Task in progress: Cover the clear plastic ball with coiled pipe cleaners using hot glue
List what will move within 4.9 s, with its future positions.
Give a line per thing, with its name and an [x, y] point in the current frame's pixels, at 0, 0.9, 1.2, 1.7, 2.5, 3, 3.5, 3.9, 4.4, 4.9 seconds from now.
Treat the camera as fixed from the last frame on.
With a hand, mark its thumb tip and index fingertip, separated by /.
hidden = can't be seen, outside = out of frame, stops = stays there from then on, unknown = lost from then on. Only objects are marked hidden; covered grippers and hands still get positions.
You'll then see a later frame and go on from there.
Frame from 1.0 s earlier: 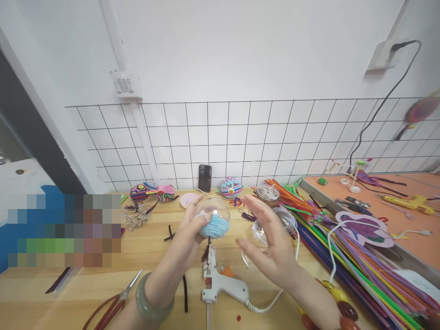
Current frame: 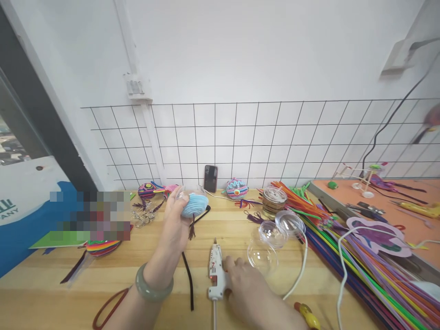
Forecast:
clear plastic ball with blue pipe cleaner coil and tassel: [192, 203] [196, 203] [200, 203] [204, 204] stops
white hot glue gun: [217, 276] [267, 219] [263, 222] [264, 225] [263, 224] [265, 222] [265, 221] [266, 221] [266, 220] [269, 218]
left hand: [190, 194]/[185, 188] [193, 197]/[188, 189] [197, 198]/[189, 188] [202, 200]/[193, 187] [202, 200]/[195, 188] [201, 200]/[195, 188] [200, 200]/[195, 188] [200, 200]/[195, 188] [201, 200]/[197, 188] [201, 200]/[193, 186]
right hand: [238, 290]/[226, 271] [258, 225]/[245, 230] [253, 229]/[245, 237] [253, 231]/[244, 238] [253, 233]/[252, 250] [252, 234]/[253, 251] [253, 234]/[250, 250] [253, 234]/[253, 254] [252, 234]/[251, 252] [257, 229]/[247, 237]

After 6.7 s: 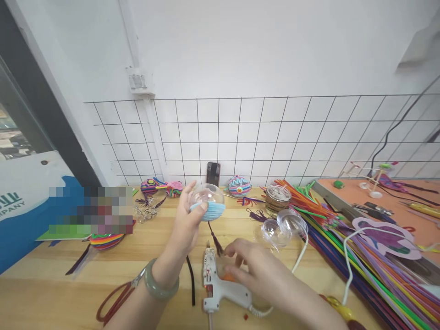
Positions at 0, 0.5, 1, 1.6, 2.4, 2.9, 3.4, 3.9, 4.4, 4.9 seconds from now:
clear plastic ball with blue pipe cleaner coil and tassel: [208, 203] [230, 219] [232, 223] [233, 226] [234, 222] [236, 216] [238, 214] stops
left hand: [207, 201]/[196, 182] [230, 218]/[217, 198] [237, 230]/[216, 206] [238, 235]/[217, 208] [240, 231]/[220, 204] [242, 238]/[222, 197] [239, 234]/[216, 193] [241, 230]/[221, 193] [241, 231]/[228, 195] [240, 231]/[229, 197]
right hand: [229, 265]/[227, 262] [240, 229]/[242, 205] [240, 232]/[234, 208] [243, 236]/[235, 209] [247, 226]/[233, 213] [250, 215]/[234, 213] [252, 212]/[241, 219] [251, 213]/[239, 215] [253, 211]/[233, 209] [252, 213]/[235, 209]

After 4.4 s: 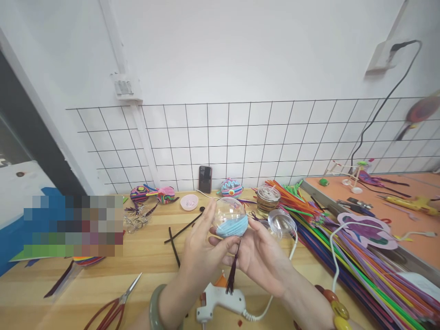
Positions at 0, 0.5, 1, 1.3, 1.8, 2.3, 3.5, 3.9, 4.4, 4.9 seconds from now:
clear plastic ball with blue pipe cleaner coil and tassel: [230, 218] [230, 219] [231, 219] [231, 218] [235, 222] [238, 220] [226, 228] stops
left hand: [231, 235]/[218, 200] [230, 235]/[218, 201] [231, 235]/[220, 202] [232, 236]/[219, 202] [234, 245]/[216, 210] [238, 252]/[216, 211] [220, 242]/[213, 209] [222, 232]/[214, 207] [222, 229]/[224, 209] [223, 224]/[225, 208]
right hand: [242, 215]/[222, 214] [240, 216]/[224, 213] [240, 217]/[224, 214] [241, 217]/[225, 213] [249, 225]/[235, 205] [245, 235]/[248, 196] [234, 253]/[240, 211] [233, 246]/[236, 213] [233, 242]/[234, 210] [232, 244]/[233, 207]

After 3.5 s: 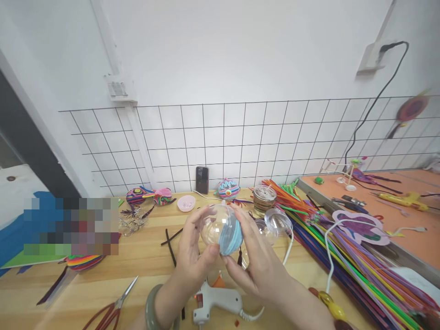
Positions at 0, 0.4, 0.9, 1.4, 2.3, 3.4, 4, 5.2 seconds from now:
clear plastic ball with blue pipe cleaner coil and tassel: [221, 229] [219, 228] [219, 227] [219, 227] [220, 232] [226, 236] [224, 236] [224, 239]
left hand: [214, 243]/[207, 210] [217, 233]/[209, 208] [216, 230]/[219, 210] [218, 225]/[220, 209] [216, 220]/[217, 208] [224, 241]/[220, 216] [220, 241]/[219, 216] [221, 247]/[216, 221]
right hand: [229, 253]/[234, 212] [228, 247]/[230, 213] [228, 242]/[229, 210] [228, 245]/[228, 208] [224, 245]/[225, 211] [235, 222]/[217, 238] [233, 223]/[214, 245] [232, 225]/[212, 249]

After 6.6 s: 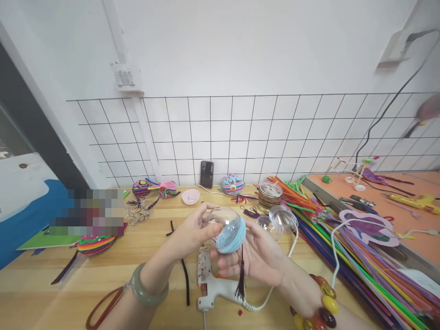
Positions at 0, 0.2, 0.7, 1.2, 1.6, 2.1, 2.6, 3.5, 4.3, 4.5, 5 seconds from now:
clear plastic ball with blue pipe cleaner coil and tassel: [227, 230] [225, 226] [218, 213] [227, 221] [228, 219] [228, 218] [229, 219] [231, 216] [245, 225] [242, 234] [234, 220]
left hand: [224, 224]/[223, 212] [222, 216]/[223, 211] [204, 195]/[223, 209] [214, 201]/[235, 216] [213, 203]/[228, 210] [214, 203]/[226, 211] [217, 204]/[230, 214] [218, 207]/[230, 209] [237, 230]/[230, 203] [243, 252]/[240, 208] [244, 238]/[226, 206]
right hand: [237, 218]/[212, 240] [239, 216]/[212, 240] [232, 227]/[241, 198] [230, 238]/[230, 212] [233, 234]/[235, 208] [234, 234]/[235, 206] [233, 233]/[235, 206] [236, 233]/[238, 201] [245, 238]/[243, 199] [248, 249]/[242, 201] [247, 226]/[240, 201]

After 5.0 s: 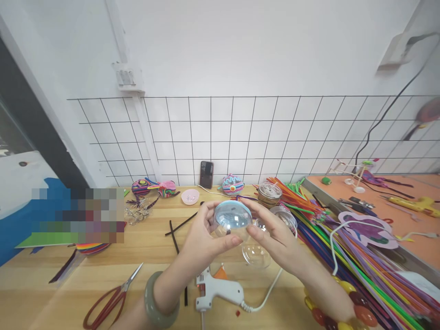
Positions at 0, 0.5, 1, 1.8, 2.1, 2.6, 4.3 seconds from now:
clear plastic ball with blue pipe cleaner coil and tassel: [232, 221] [231, 221] [228, 218] [226, 219] [224, 217] [223, 215] [213, 208]
left hand: [243, 238]/[225, 207] [245, 238]/[225, 203] [241, 233]/[224, 203] [237, 232]/[222, 204] [232, 224]/[220, 203] [231, 225]/[218, 199] [224, 216]/[193, 182]
right hand: [246, 226]/[239, 202] [242, 232]/[237, 201] [240, 223]/[234, 201] [237, 228]/[232, 205] [277, 197]/[269, 188] [306, 203]/[309, 201] [338, 208]/[346, 195]

